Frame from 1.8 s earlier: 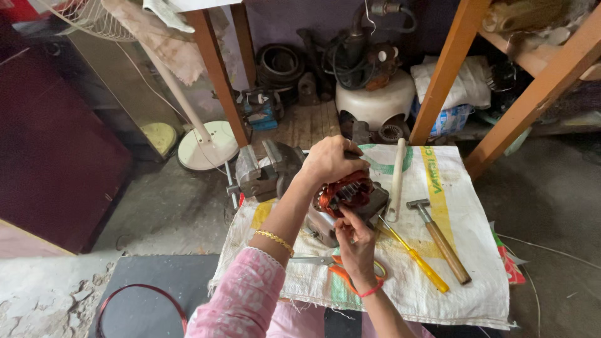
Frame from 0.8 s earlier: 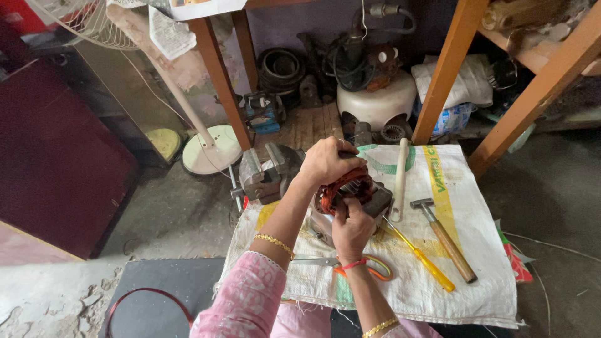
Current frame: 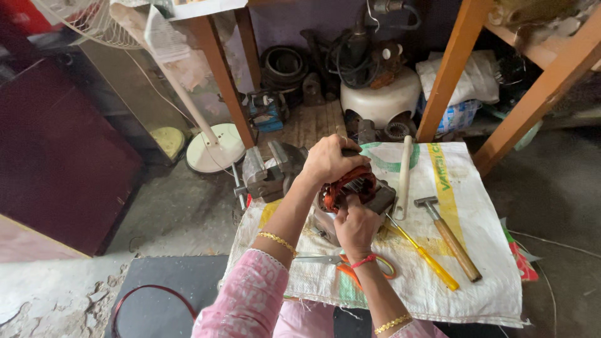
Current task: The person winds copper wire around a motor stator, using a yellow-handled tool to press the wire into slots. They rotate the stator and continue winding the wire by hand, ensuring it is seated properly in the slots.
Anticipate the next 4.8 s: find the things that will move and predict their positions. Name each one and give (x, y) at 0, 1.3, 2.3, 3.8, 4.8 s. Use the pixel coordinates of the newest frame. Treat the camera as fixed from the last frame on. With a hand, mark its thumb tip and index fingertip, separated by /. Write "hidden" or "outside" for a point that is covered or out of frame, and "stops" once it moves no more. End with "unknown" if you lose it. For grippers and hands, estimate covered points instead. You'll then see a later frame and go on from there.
left hand: (367, 161)/(357, 151) (309, 195)/(319, 185) (330, 223)/(332, 196) (325, 215)/(328, 199) (318, 190)/(323, 185)
right hand: (344, 205)/(345, 205) (353, 231)/(353, 205) (353, 224)/(355, 198) (332, 223)/(344, 209) (364, 213)/(358, 201)

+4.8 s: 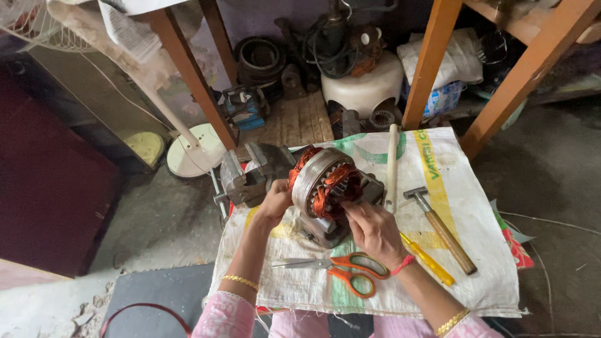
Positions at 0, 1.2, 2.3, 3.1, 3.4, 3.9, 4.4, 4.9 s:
left hand: (303, 191)/(308, 186) (310, 184)/(306, 177) (310, 186)/(306, 177) (298, 184)/(300, 170) (302, 186)/(306, 177) (313, 183)/(310, 184) (316, 182)/(313, 183) (314, 183)/(308, 181)
right hand: (350, 215)/(342, 203) (328, 232)/(338, 199) (326, 230)/(341, 207) (350, 205)/(360, 191) (344, 196)/(344, 192) (342, 196)/(344, 193) (334, 206)/(343, 203) (337, 204)/(346, 201)

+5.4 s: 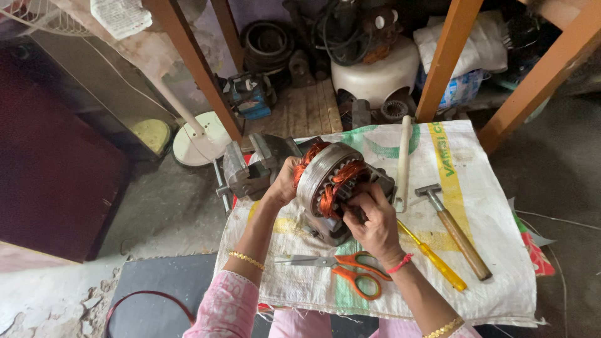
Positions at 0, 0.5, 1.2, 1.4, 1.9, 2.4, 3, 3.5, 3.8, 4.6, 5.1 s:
left hand: (319, 176)/(316, 176) (319, 177)/(319, 173) (273, 171)/(305, 164) (304, 225)/(312, 176) (323, 221)/(322, 179) (323, 221)/(319, 179) (325, 219)/(323, 187) stops
right hand: (346, 207)/(352, 202) (338, 213)/(344, 211) (325, 215)/(330, 201) (311, 219)/(331, 201) (306, 234)/(324, 198) (314, 235)/(329, 205) (364, 241)/(377, 218) (392, 235)/(397, 228) (396, 221)/(395, 217) (334, 202)/(336, 200) (340, 204)/(345, 204)

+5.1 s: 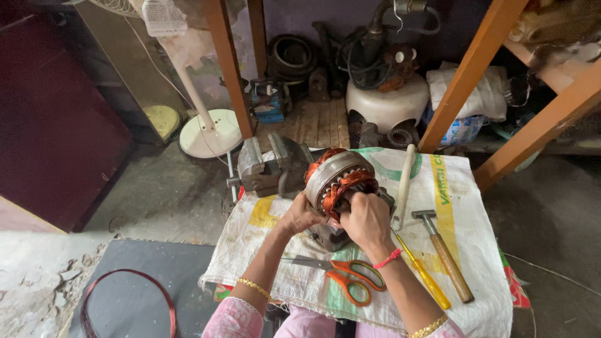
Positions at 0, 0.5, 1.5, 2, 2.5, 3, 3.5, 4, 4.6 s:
left hand: (336, 224)/(334, 189) (336, 225)/(335, 193) (337, 226)/(335, 196) (334, 224)/(335, 194) (337, 227)/(336, 195) (336, 227)/(336, 200) stops

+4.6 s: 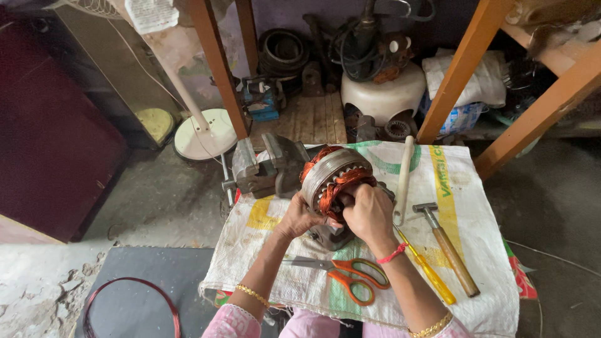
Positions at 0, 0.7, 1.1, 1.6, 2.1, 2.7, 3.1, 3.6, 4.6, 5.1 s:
small flat wooden stick: hidden (353, 206) (357, 222) (386, 258) (395, 253) stops
left hand: (335, 224)/(334, 197) (327, 212)/(328, 186) (336, 222)/(334, 193) (336, 224)/(335, 194) (337, 223)/(336, 197) (337, 222)/(336, 197) (336, 221)/(336, 197) (335, 220)/(333, 196) (331, 223)/(335, 190) (329, 221)/(333, 182)
right hand: (353, 205)/(359, 201) (365, 200)/(364, 203) (371, 211)/(370, 222) (386, 245)/(389, 233) (359, 215)/(356, 205) (362, 220)/(346, 207) (367, 219)/(349, 208) (348, 215)/(350, 203) (346, 206)/(348, 202) (344, 202)/(348, 200)

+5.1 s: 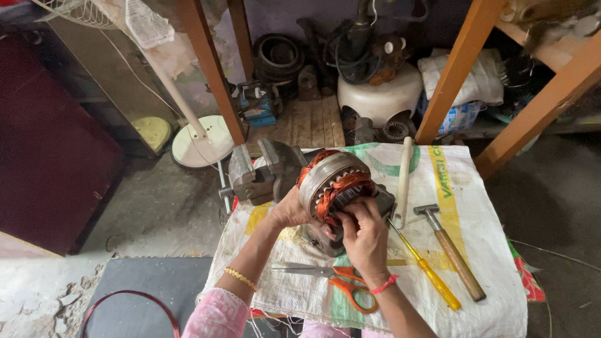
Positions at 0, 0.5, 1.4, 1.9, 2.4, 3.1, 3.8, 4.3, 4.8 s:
small flat wooden stick: (396, 262) (396, 262) (396, 262) (396, 262) (396, 262) (383, 268) hidden hidden hidden
left hand: (327, 230)/(331, 190) (325, 228)/(329, 185) (322, 225)/(326, 194) (325, 229)/(329, 185) (327, 233)/(332, 195) (333, 236)/(334, 196) (336, 237)/(337, 202) (336, 236)/(337, 198) (327, 228)/(324, 191)
right hand: (342, 212)/(346, 210) (344, 213)/(348, 210) (344, 218)/(345, 207) (344, 219)/(347, 212) (344, 219)/(348, 211) (390, 272)/(391, 262) (347, 205)/(345, 204) (345, 218)/(353, 223) (335, 223)/(351, 216)

